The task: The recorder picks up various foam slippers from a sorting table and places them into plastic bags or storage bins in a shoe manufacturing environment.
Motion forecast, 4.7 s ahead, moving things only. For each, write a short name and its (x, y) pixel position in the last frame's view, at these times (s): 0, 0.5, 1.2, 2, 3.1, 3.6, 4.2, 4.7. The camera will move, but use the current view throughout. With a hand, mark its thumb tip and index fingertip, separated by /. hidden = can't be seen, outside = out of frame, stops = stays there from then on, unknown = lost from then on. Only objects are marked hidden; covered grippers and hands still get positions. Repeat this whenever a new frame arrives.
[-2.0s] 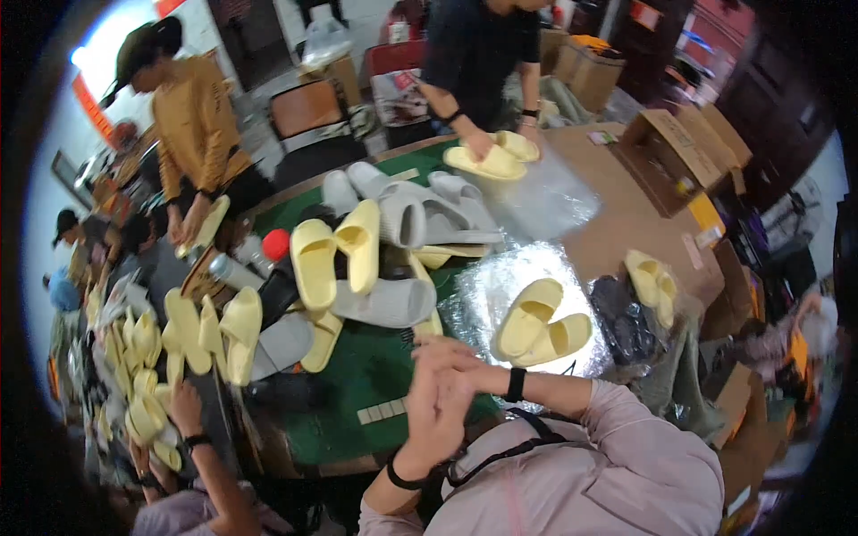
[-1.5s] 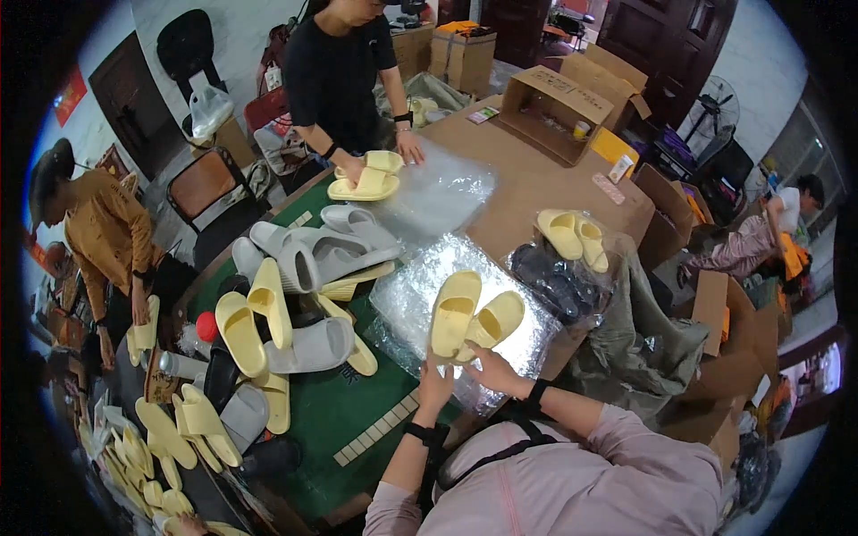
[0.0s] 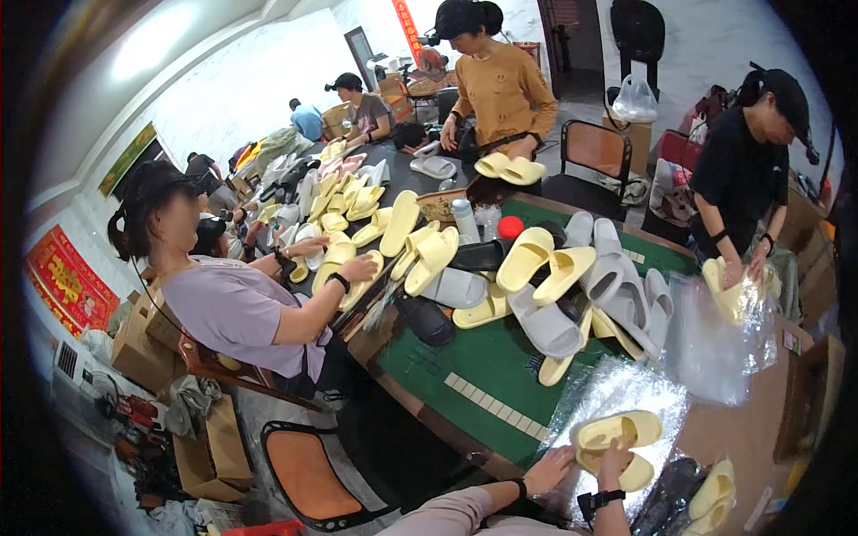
pair of yellow foam slippers: (617, 446) (623, 452) (621, 463) (634, 476) (613, 530) (644, 493) (638, 479) (634, 462)
clear plastic bag: (617, 426) (617, 426) (617, 426) (611, 442) (621, 436) (622, 435) (618, 443) (616, 444)
left hand: (562, 475)/(572, 460) (558, 491)/(573, 482) (548, 501)/(572, 487) (561, 491)/(569, 483) (605, 487)/(618, 477) (605, 511)/(629, 507) (592, 515)/(618, 514) (616, 516)/(632, 509)
right hand: (613, 441)/(633, 437) (616, 452)/(626, 447) (610, 477)/(615, 476) (639, 480)/(637, 474) outside/(614, 529) (623, 505)/(629, 503) (624, 479)/(622, 473) (636, 464)/(647, 456)

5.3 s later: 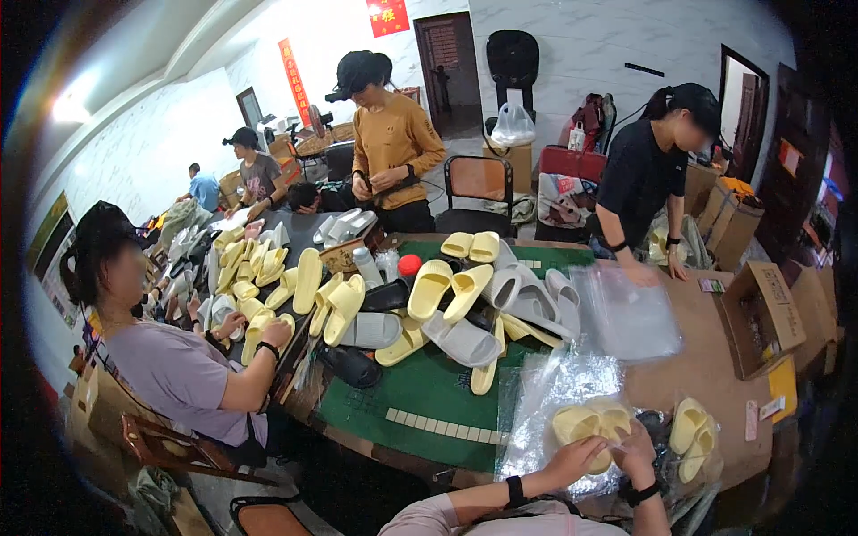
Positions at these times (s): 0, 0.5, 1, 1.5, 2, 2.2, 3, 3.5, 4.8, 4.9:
pair of yellow foam slippers: (591, 429) (584, 433) (583, 428) (596, 409) (591, 418) (595, 420) (644, 400) (657, 401) stops
clear plastic bag: (582, 422) (581, 424) (583, 425) (599, 416) (596, 432) (603, 434) (643, 413) (653, 412) stops
left hand: (601, 447)/(604, 439) (581, 427)/(585, 426) (578, 419)/(581, 411) (571, 426)/(580, 414) (591, 429)/(591, 409) (598, 434)/(608, 431) (544, 463)/(552, 447) (530, 468)/(542, 454) (512, 459)/(520, 444) (513, 460)/(521, 447)
right hand: (610, 446)/(619, 428) (579, 475)/(594, 472) (601, 463)/(600, 460) (651, 427)/(655, 423) (640, 449)/(658, 455) (654, 452)/(664, 465) (658, 429)/(659, 422) (659, 461)/(668, 465) (530, 466)/(537, 455) (530, 466)/(537, 455)

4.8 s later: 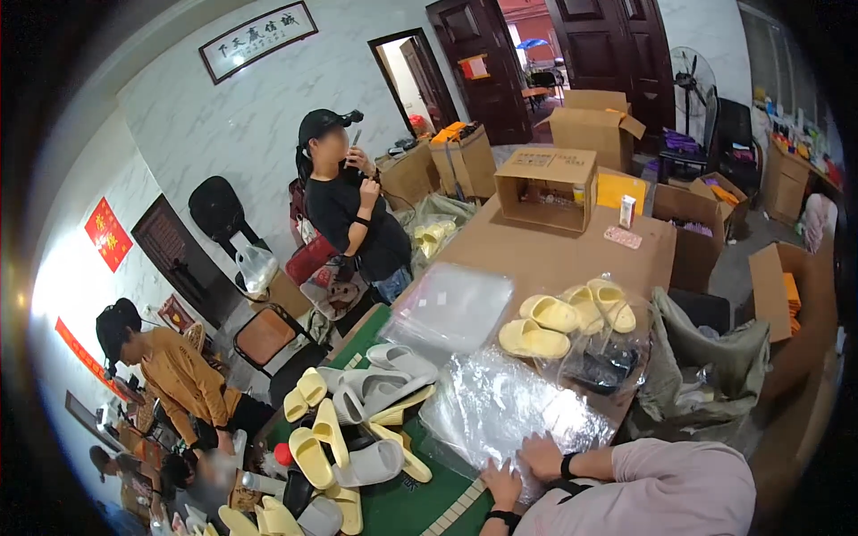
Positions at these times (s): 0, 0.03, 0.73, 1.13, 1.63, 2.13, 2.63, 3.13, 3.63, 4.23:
pair of gray foam slippers: (367, 464) (367, 464) (367, 464) (369, 465) (391, 419) (488, 407) (498, 405) (496, 406) (554, 395) (593, 415)
clear plastic bag: (509, 411) (509, 411) (509, 411) (509, 411) (509, 411) (509, 411) (509, 411) (509, 411) (511, 374) (530, 363)
left hand: (514, 473)/(503, 461) (515, 473)/(506, 461) (411, 459)/(386, 463) (358, 459)/(356, 468) (379, 436)/(377, 431) (507, 397)/(489, 385) (548, 470)/(542, 460) (564, 474)/(546, 458) (542, 462)/(536, 452) (524, 441)/(519, 436)
right hand: (528, 463)/(520, 453) (528, 463)/(520, 453) (509, 463)/(527, 441) (519, 467)/(507, 461) (508, 468)/(518, 447) (520, 469)/(519, 461) (512, 437)/(505, 429) (488, 423)/(490, 416) (582, 396)/(561, 402) (596, 408)/(590, 416)

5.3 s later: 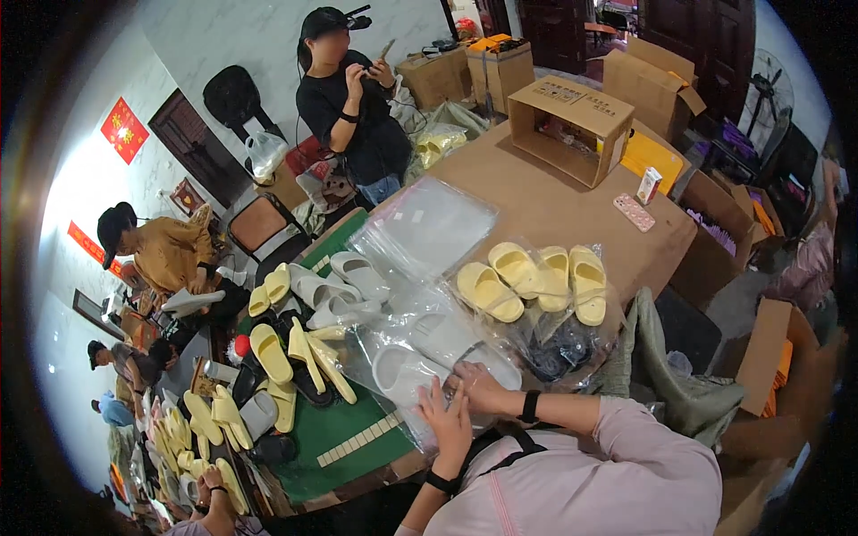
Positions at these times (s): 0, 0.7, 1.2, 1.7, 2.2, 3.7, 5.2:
pair of gray foam slippers: (440, 362) (411, 360) (423, 351) (422, 357) (437, 364) (415, 286) (528, 219)
clear plastic bag: (426, 362) (420, 357) (424, 355) (425, 360) (438, 364) (426, 296) (526, 225)
left hand: (466, 402)/(464, 384) (475, 408)/(480, 391) (425, 413)/(391, 396) (417, 416)/(407, 403) (425, 407)/(427, 404) (441, 396)/(428, 381) (429, 419)/(418, 405)
right hand: (457, 396)/(452, 382) (422, 395)/(416, 381) (427, 373)/(431, 357) (422, 379)/(429, 359) (435, 381)/(442, 350) (456, 311)/(440, 298) (468, 415)/(456, 401)

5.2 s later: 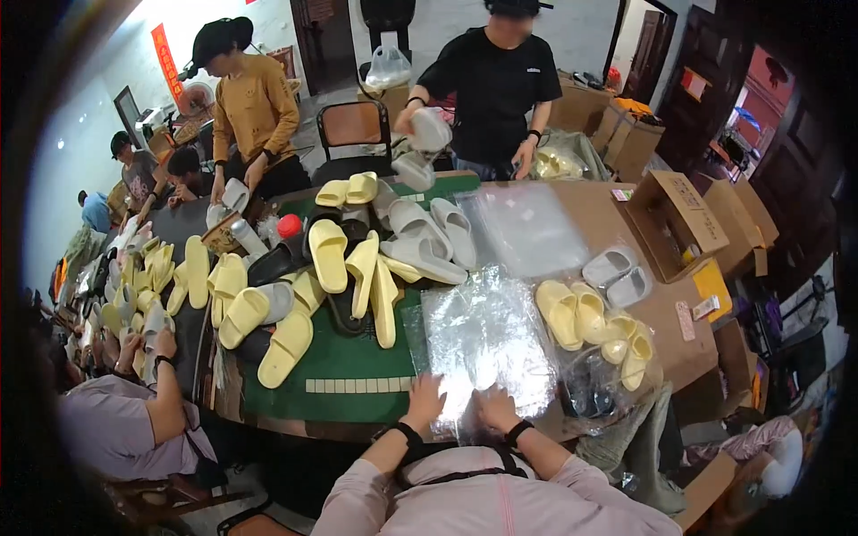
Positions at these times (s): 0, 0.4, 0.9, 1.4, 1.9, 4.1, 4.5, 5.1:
pair of yellow foam slippers: (371, 284) (367, 283) (373, 279) (355, 262) (475, 310) (506, 364) (548, 411) (546, 422)
left hand: (444, 395)/(441, 376) (361, 315)/(346, 310) (370, 306)/(353, 300) (346, 271)/(332, 269) (479, 352)/(469, 322) (471, 427)/(476, 409) (493, 400)/(495, 376) (515, 392)/(518, 370)
right hand: (481, 408)/(476, 391) (477, 409)/(474, 387) (477, 417)/(475, 392) (467, 414)/(469, 391) (461, 405)/(465, 392) (501, 375)/(506, 364) (550, 423)/(550, 410) (559, 431)/(549, 426)

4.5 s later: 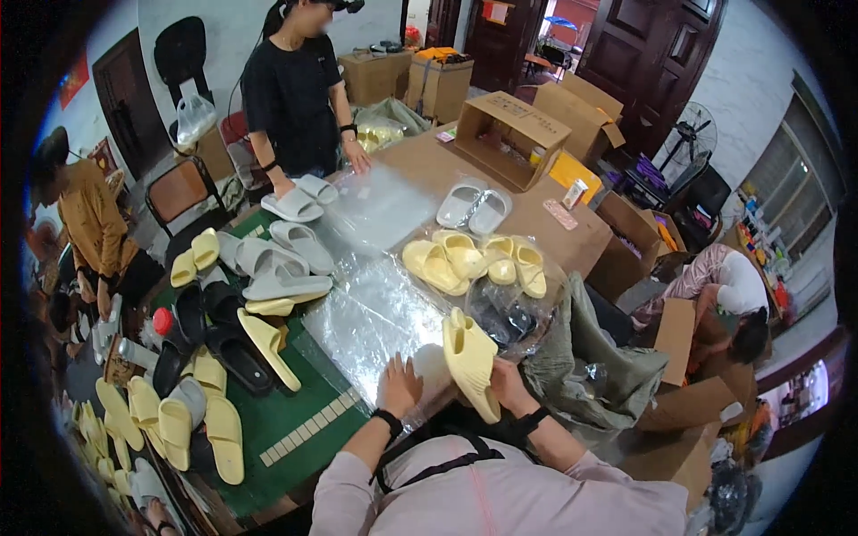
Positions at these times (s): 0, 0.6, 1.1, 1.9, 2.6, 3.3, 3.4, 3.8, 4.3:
pair of yellow foam slippers: (471, 362) (478, 376) (466, 364) (461, 376) (451, 384) (440, 389) (436, 389) (422, 406) (449, 411)
clear plastic bag: (379, 332) (377, 334) (377, 340) (373, 348) (370, 351) (378, 350) (382, 347) (386, 335) (387, 332)
left hand: (422, 379)/(409, 358) (436, 361)/(426, 341) (367, 370)/(365, 374) (354, 391)/(360, 387) (339, 410)/(299, 413) (347, 401)/(342, 386) (353, 400)/(353, 393) (397, 381)/(399, 371) (402, 368)/(402, 362)
right hand: (483, 370)/(475, 359) (497, 371)/(485, 373) (484, 356)/(470, 359) (480, 369)/(466, 372) (469, 373)/(455, 376) (460, 380)/(448, 380) (457, 386)/(444, 382) (456, 400)/(433, 394) (467, 405)/(451, 405)

